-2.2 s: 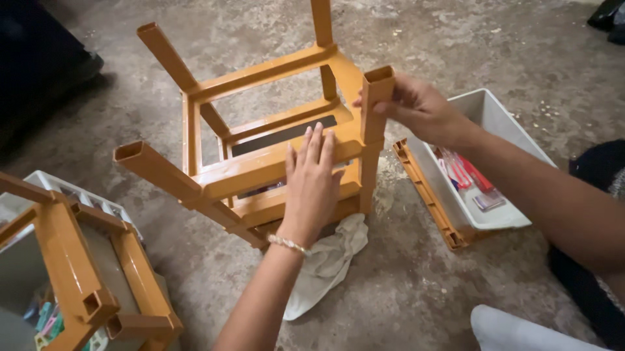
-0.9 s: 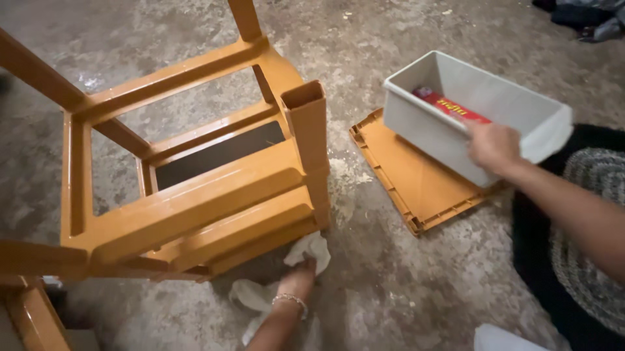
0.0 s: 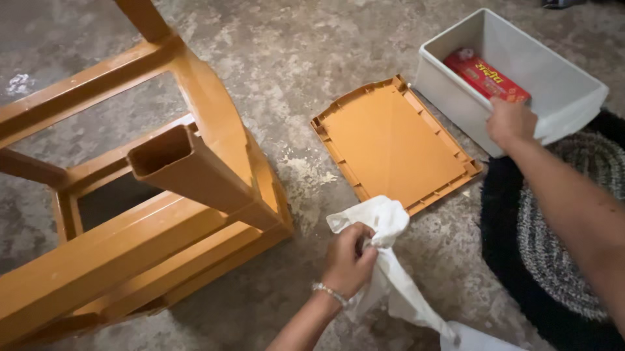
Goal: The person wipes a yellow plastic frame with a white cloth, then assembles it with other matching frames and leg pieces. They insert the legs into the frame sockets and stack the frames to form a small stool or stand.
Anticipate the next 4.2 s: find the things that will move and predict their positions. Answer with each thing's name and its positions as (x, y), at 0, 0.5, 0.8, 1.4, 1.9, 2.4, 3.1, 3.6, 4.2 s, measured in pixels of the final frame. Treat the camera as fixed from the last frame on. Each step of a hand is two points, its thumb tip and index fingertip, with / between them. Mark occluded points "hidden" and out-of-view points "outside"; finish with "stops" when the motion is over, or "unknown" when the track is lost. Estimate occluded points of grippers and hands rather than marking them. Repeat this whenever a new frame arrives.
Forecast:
white cloth: (386, 258) (392, 224) (340, 283) outside outside stops
left hand: (371, 247)/(371, 237) (381, 210)/(371, 195) (313, 270)/(306, 257) outside outside outside outside outside unknown
right hand: (491, 117)/(493, 106) (392, 220)/(368, 192) (353, 265)/(328, 244) outside outside outside outside unknown

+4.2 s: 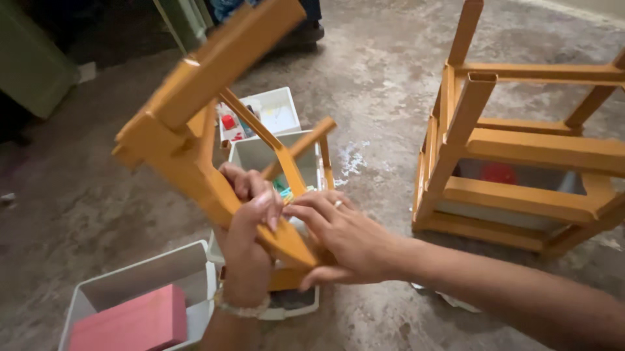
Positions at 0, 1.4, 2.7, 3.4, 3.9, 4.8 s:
yellow plastic frame: (229, 175) (216, 159) (161, 152) (152, 215) (214, 213) (220, 209)
yellow leg piece: (229, 60) (353, 176) hidden (285, 215) stops
yellow leg piece: hidden (272, 26) hidden (96, 67) (279, 99) (342, 110)
yellow leg piece: (303, 144) (306, 147) (326, 161) (310, 189) (283, 187) (283, 187)
yellow leg piece: hidden (243, 158) (268, 158) hidden hidden (303, 206)
left hand: (266, 193)/(244, 188) (230, 233)/(216, 211) (302, 197)/(274, 145) (265, 204)/(233, 153) (252, 273)/(277, 217) (240, 268)/(249, 229)
right hand: (307, 282)/(294, 212) (364, 201)/(354, 166) (314, 167)/(320, 165) (301, 173)/(304, 185) (339, 131)/(292, 110) (334, 144)/(340, 141)

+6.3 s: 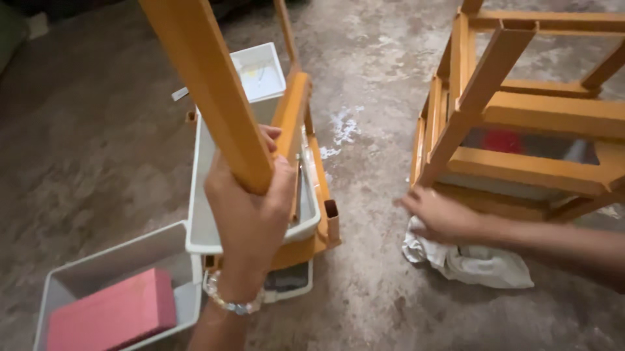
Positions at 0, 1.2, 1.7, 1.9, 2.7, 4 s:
white cloth: (467, 261) (467, 261) (467, 261) (467, 261) (621, 187) (527, 172)
yellow plastic frame: (244, 107) (417, 136) (444, 145) (457, 143) (487, 197) (484, 214)
stacked yellow frame stand: (522, 122) (547, 117) (533, 73) (508, 88) stops
left hand: (282, 154)/(274, 148) (436, 203)/(429, 196) (430, 196)/(423, 187) (426, 193)/(418, 186) (428, 229)/(432, 223) (422, 195)/(418, 167)
right hand: (410, 233)/(396, 204) (501, 182)/(487, 181) (490, 116)/(480, 115) (477, 126)/(470, 121) (607, 193)/(606, 181) (529, 162)/(533, 160)

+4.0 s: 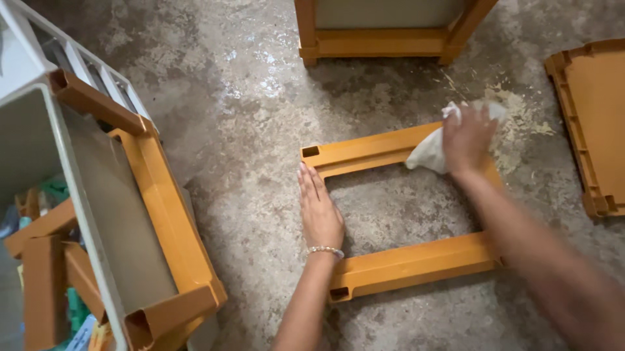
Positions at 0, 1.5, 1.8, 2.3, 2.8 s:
white cloth: (449, 138) (425, 136) (299, 167) (365, 148) (365, 133)
yellow plastic frame: (405, 213) (406, 215) (375, 223) (370, 227) (367, 228)
left hand: (326, 203)/(308, 168) (322, 213)/(311, 171) (296, 228)/(268, 201) (292, 242)/(264, 220) (287, 241)/(259, 218)
right hand: (450, 114)/(455, 109) (396, 141)/(402, 132) (298, 198)/(289, 179) (350, 159)/(346, 144) (366, 135)/(373, 134)

